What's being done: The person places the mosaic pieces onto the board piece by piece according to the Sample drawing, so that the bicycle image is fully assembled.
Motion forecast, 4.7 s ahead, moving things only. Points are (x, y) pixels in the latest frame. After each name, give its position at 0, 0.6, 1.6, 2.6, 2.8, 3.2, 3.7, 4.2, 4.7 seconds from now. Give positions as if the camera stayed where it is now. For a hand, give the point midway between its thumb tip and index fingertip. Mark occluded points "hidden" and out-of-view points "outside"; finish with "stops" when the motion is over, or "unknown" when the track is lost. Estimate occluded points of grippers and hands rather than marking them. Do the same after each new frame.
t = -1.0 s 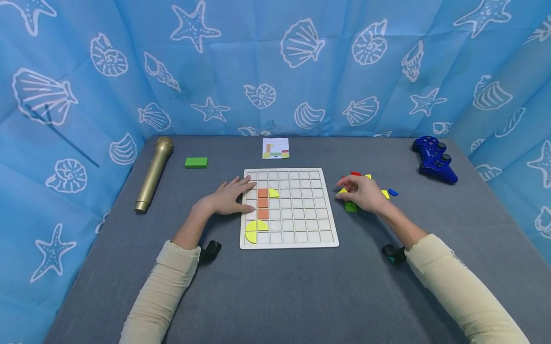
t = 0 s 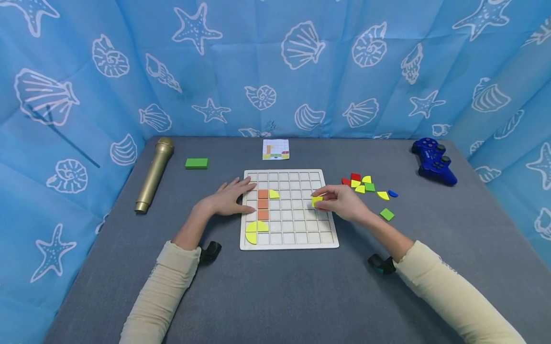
yellow quarter-circle tile: (317, 201) (287, 222) (264, 236) stops
right hand: (320, 202) (291, 222) (269, 237) (269, 232) (272, 228) (288, 218) (317, 200) (347, 182) (353, 188)

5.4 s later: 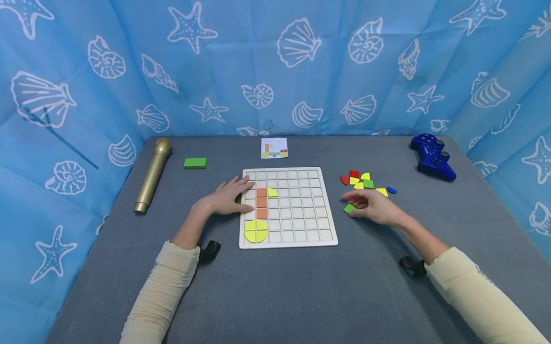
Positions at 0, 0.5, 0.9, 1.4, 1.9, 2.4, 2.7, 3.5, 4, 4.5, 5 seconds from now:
green square tile: (350, 208) (359, 212) (353, 199) (325, 204) (296, 214) (281, 221) (277, 222) stops
right hand: (351, 206) (357, 205) (357, 197) (332, 202) (304, 214) (288, 220) (284, 221) (279, 221) (292, 213) (314, 204) (292, 207)

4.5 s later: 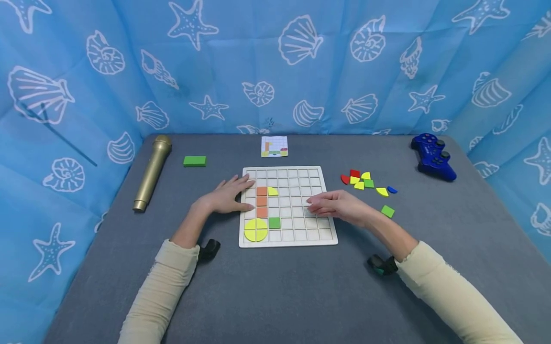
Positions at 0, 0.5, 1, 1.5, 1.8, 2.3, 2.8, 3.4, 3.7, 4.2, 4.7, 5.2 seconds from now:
green square tile: (387, 211) (387, 211) (387, 211) (387, 211) (387, 211) (387, 211) (387, 211) (391, 211) (387, 204) (354, 192) (324, 193) (298, 208)
right hand: (315, 203) (292, 206) (280, 209) (303, 193) (336, 183) (380, 182) (394, 198) (389, 209) (390, 201) (360, 189) (330, 192) (305, 207)

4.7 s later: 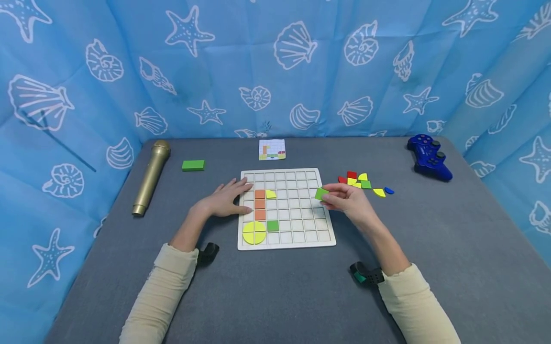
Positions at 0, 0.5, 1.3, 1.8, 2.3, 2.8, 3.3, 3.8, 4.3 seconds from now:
green square tile: (321, 194) (296, 210) (290, 221) (288, 223) stops
right hand: (327, 193) (303, 208) (297, 219) (296, 220) (294, 217) (301, 212) (360, 189) (383, 169) (371, 168)

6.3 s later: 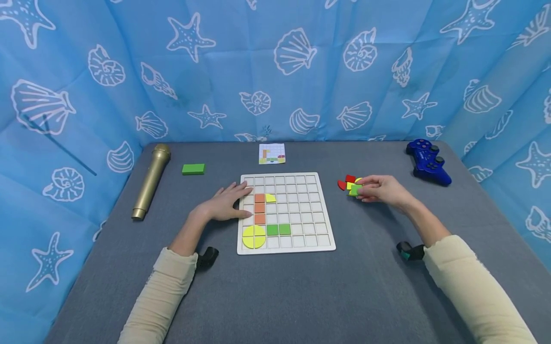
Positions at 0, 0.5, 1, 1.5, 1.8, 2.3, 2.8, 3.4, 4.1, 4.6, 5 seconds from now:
green square tile: (356, 190) (338, 204) (319, 218) (304, 218) (302, 217) (303, 224) (301, 226) (298, 228) stops
right hand: (363, 187) (346, 201) (327, 214) (311, 215) (308, 214) (310, 223) (306, 223) (303, 224) (305, 221) (323, 208) (362, 185)

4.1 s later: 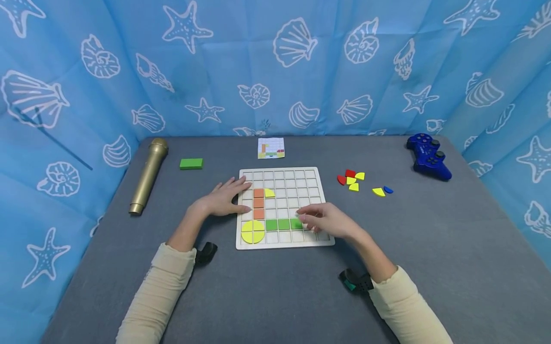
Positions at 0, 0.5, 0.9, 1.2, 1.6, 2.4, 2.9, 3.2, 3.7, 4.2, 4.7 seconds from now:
small blue tile: (388, 189) (388, 189) (388, 189) (388, 189) (388, 189) (387, 189) (387, 190) (389, 190) (390, 194) (369, 192) (347, 201)
right hand: (304, 216) (322, 204) (362, 181) (394, 174) (403, 175) (393, 186) (392, 187) (393, 189) (393, 187) (374, 192) (354, 201)

